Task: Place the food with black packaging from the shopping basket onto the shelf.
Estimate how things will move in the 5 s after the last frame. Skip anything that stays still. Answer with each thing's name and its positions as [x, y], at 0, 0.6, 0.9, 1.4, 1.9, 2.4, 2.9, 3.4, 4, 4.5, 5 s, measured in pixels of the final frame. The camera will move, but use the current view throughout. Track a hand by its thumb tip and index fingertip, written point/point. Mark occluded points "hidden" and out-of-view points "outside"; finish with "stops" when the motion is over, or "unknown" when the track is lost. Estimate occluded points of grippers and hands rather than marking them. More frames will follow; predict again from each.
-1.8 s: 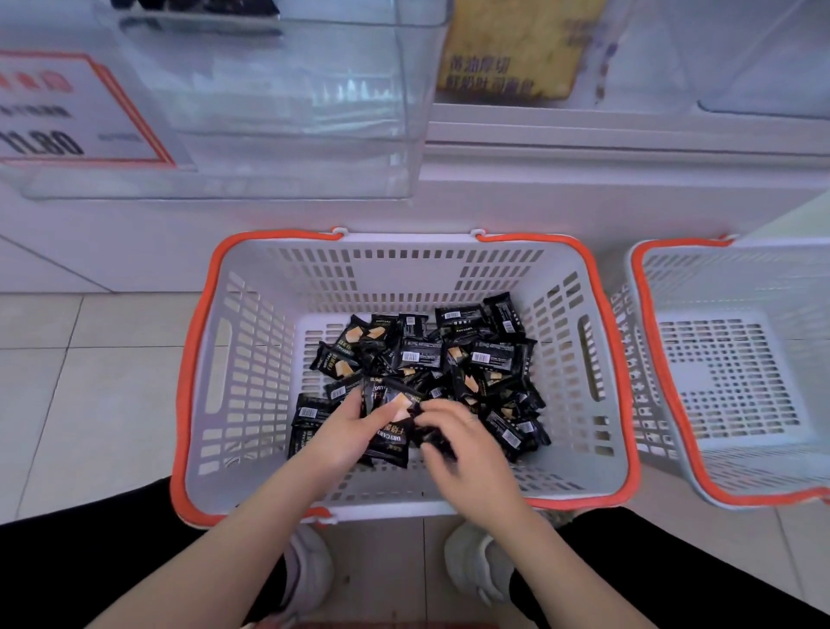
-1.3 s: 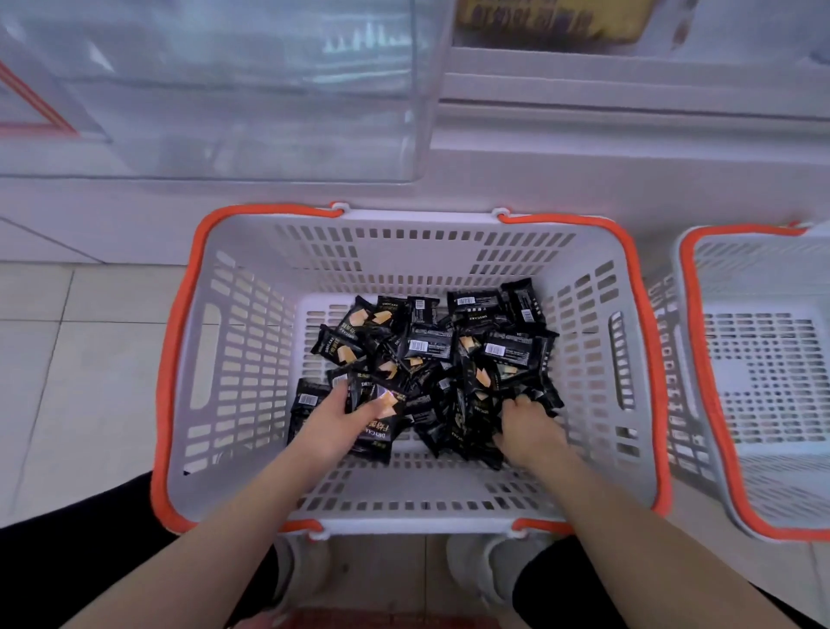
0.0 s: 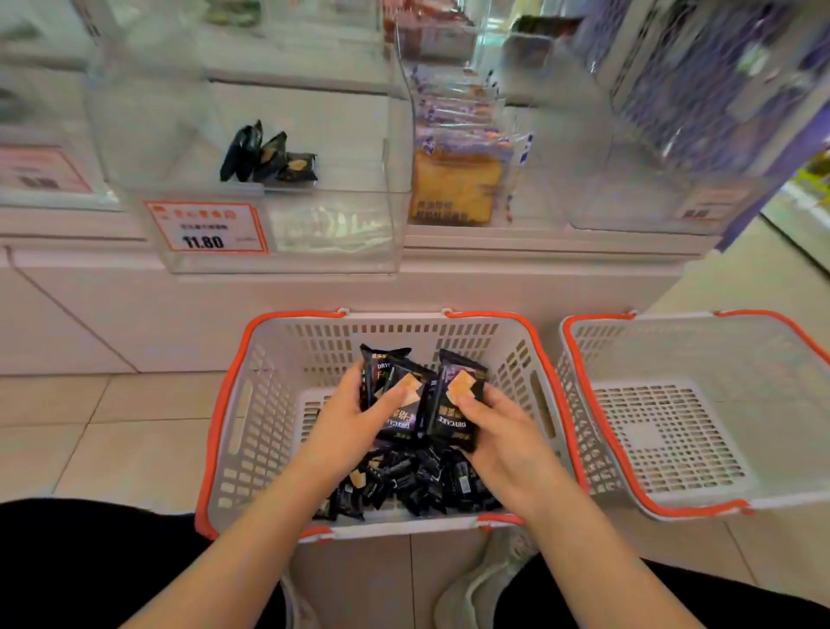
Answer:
bunch of black snack packets: [421, 398] [424, 366] [348, 279] [351, 221] [319, 138] [368, 180] [319, 177] [297, 183] [296, 187] [302, 152] [288, 153]
small group of black snack packets: [263, 156] [263, 156] [263, 156] [263, 156] [263, 156] [249, 155] [247, 149] [240, 137] [229, 135] [232, 141] [232, 141]
left hand: [406, 384]/[398, 361] [408, 337]/[420, 320] [308, 236]/[341, 247] [278, 150]/[345, 155] [262, 65]/[288, 82] [298, 155]/[311, 157] [225, 139]/[241, 142] [271, 164]/[246, 130] [256, 180]/[242, 138] [264, 114]/[263, 110] [384, 380]/[379, 376]
right hand: [452, 396]/[436, 376] [411, 409]/[412, 361] [470, 294]/[495, 263] [337, 172]/[332, 153] [244, 103]/[244, 47] [332, 129]/[355, 159] [290, 154]/[334, 141] [293, 168]/[301, 138] [309, 161]/[300, 145] [286, 124]/[290, 123] [429, 381]/[437, 386]

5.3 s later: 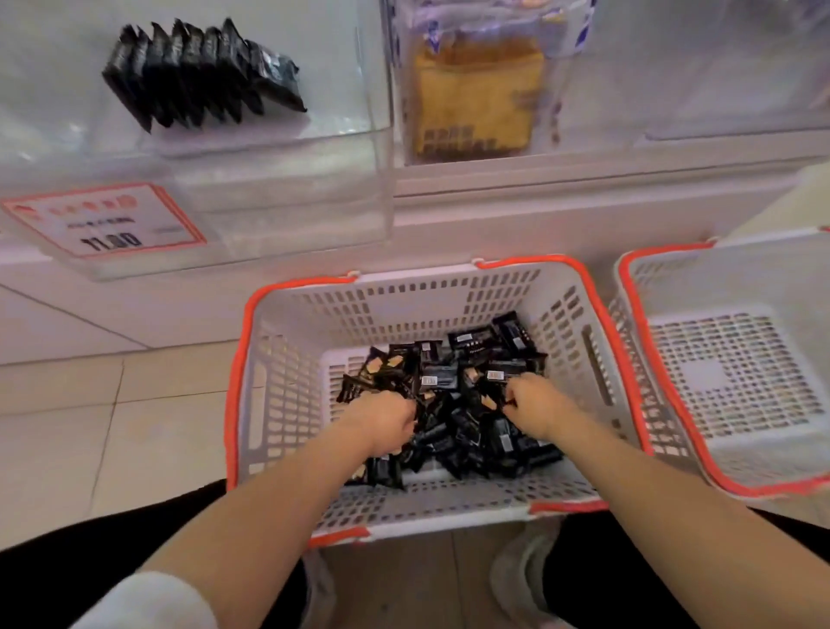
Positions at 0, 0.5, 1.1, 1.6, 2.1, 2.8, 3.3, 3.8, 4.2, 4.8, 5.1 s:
bunch of black snack packets: hidden hidden [518, 372] [459, 378] [433, 423] [451, 428] [468, 423] [462, 432] [448, 440] [524, 420] [542, 417]
left hand: [409, 416]/[401, 418] [421, 388]/[425, 368] [451, 376]/[444, 351] [417, 369]/[431, 371] [426, 390]/[434, 409] [396, 463]/[381, 468] [372, 406]/[390, 403] [384, 382]/[418, 391] [411, 407]/[429, 408] [444, 427]/[437, 417] [484, 424]/[456, 406]
right hand: [500, 403]/[511, 405] [519, 387]/[501, 349] [520, 363]/[505, 364] [466, 397]/[459, 381] [446, 434]/[440, 413] [443, 426]/[448, 413] [464, 414]/[459, 404] [461, 430]/[447, 407] [450, 439]/[431, 422] [510, 412]/[526, 407] [535, 401]/[540, 402]

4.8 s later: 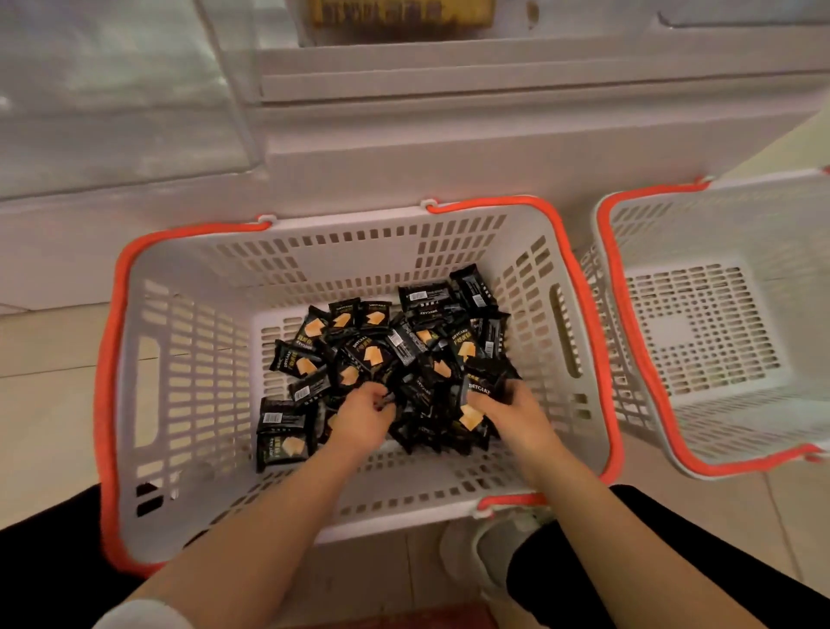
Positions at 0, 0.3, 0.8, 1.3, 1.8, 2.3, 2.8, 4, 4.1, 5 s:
bunch of black snack packets: [479, 396] [497, 395] [470, 385] [400, 354] [389, 194] outside outside outside outside outside
left hand: [390, 400]/[384, 388] [436, 394]/[408, 373] [389, 352]/[386, 353] [361, 337]/[360, 349] unknown
right hand: [462, 387]/[481, 380] [492, 373]/[498, 371] [466, 401]/[468, 357] [366, 442]/[369, 373] [204, 201]/[192, 45] unknown

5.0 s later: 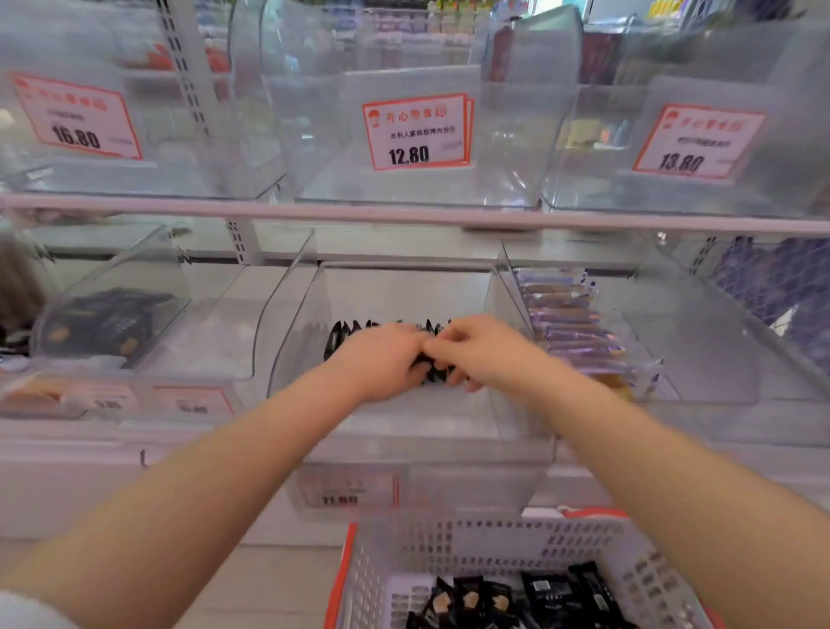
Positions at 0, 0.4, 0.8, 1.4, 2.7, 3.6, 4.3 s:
bunch of black snack packets: hidden hidden hidden hidden outside [518, 497] [513, 391]
left hand: [428, 357]/[425, 348] [529, 565]/[516, 550] outside outside outside [519, 550]/[539, 524] [528, 409]/[546, 372]
right hand: [422, 346]/[432, 361] [564, 534]/[564, 548] outside outside outside [563, 556]/[543, 535] [543, 424]/[527, 360]

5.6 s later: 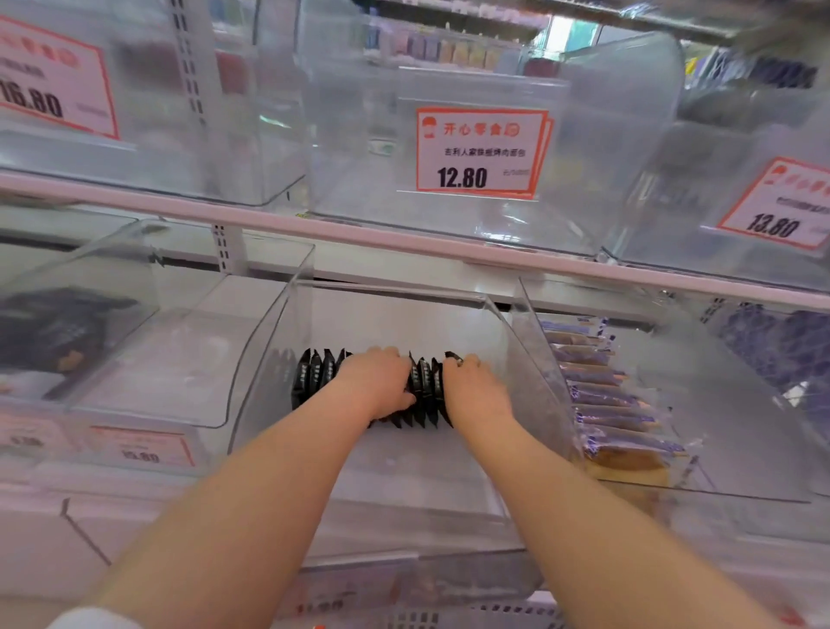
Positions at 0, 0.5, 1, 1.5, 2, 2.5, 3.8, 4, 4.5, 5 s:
bunch of black snack packets: [441, 386] [451, 391] [458, 382] [486, 397] stops
left hand: [413, 391]/[401, 367] [435, 411]/[422, 371] [434, 426]/[423, 412] [441, 574]/[435, 556] outside outside outside outside outside outside
right hand: [464, 389]/[454, 366] [470, 402]/[464, 390] [452, 424]/[447, 414] [520, 563]/[522, 556] outside outside outside outside outside outside

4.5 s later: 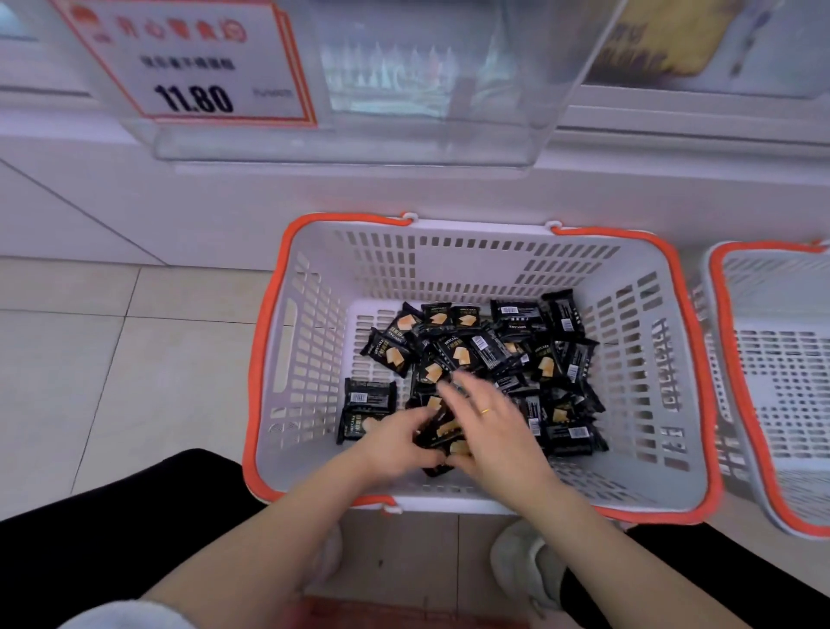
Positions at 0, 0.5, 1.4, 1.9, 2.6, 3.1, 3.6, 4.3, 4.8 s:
bunch of black snack packets: [442, 434] [452, 431] [461, 412] [480, 406] [549, 389] [567, 365] [572, 252] outside outside
left hand: [443, 455]/[449, 421] [359, 412]/[368, 407] [441, 398]/[453, 399] [453, 359]/[468, 383] [471, 353]/[427, 344] [482, 337]/[488, 321] [604, 316]/[634, 167] outside outside
right hand: [445, 451]/[441, 375] [442, 446]/[455, 429] [461, 419]/[456, 392] [473, 408]/[473, 380] [537, 384]/[542, 375] [557, 344]/[552, 342] [568, 216]/[571, 166] outside outside

